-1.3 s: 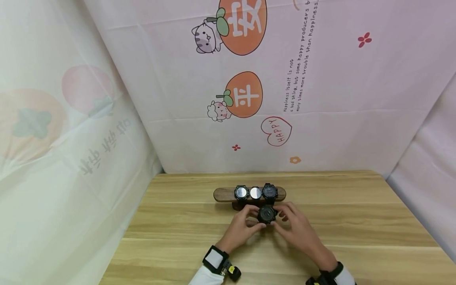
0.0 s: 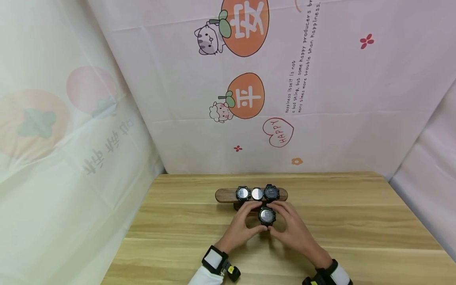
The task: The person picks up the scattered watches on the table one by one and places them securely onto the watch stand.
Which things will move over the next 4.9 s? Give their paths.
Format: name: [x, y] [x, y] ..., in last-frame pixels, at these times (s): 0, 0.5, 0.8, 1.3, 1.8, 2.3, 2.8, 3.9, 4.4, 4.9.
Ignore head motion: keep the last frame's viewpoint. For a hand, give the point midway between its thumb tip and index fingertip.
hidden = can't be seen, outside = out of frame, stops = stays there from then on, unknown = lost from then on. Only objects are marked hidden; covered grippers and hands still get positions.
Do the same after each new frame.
black digital watch: [266, 215] [266, 217] [266, 217] [263, 219] [261, 218] [257, 217] [248, 215] [240, 213] [234, 211] [229, 210]
left hand: [269, 215] [271, 217] [271, 218] [268, 218] [266, 218] [261, 217] [253, 215] [244, 215] [239, 212] [234, 211]
right hand: [273, 217] [273, 217] [273, 218] [285, 205] [287, 198] stops

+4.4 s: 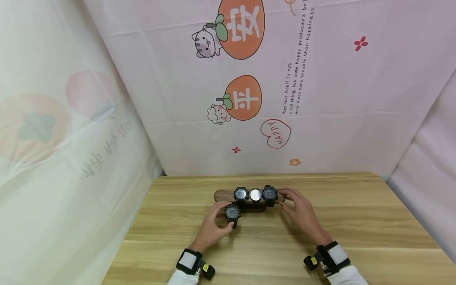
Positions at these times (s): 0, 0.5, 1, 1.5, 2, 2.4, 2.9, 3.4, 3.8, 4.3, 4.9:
black digital watch: [232, 212] [228, 210] [222, 209] [219, 208] [215, 207] [212, 205] [212, 202] [212, 200] [213, 197] [214, 196] [218, 195]
left hand: [237, 213] [233, 211] [227, 209] [224, 208] [219, 206] [217, 205] [216, 203] [217, 200] [218, 197] [219, 196] [222, 195]

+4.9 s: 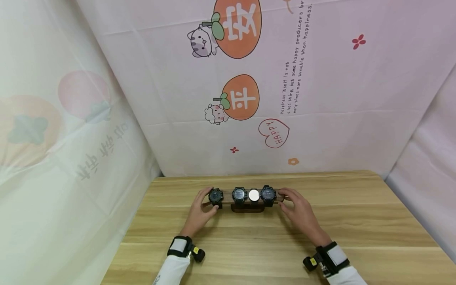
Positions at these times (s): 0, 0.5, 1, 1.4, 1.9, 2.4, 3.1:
black digital watch: [216, 196] [219, 196] [224, 195] stops
left hand: [221, 196] [224, 196] [229, 196] [231, 196] [225, 192] [195, 178] [181, 176]
right hand: [284, 198] [284, 198] [284, 198] [284, 198] [293, 192] [346, 173] [367, 178]

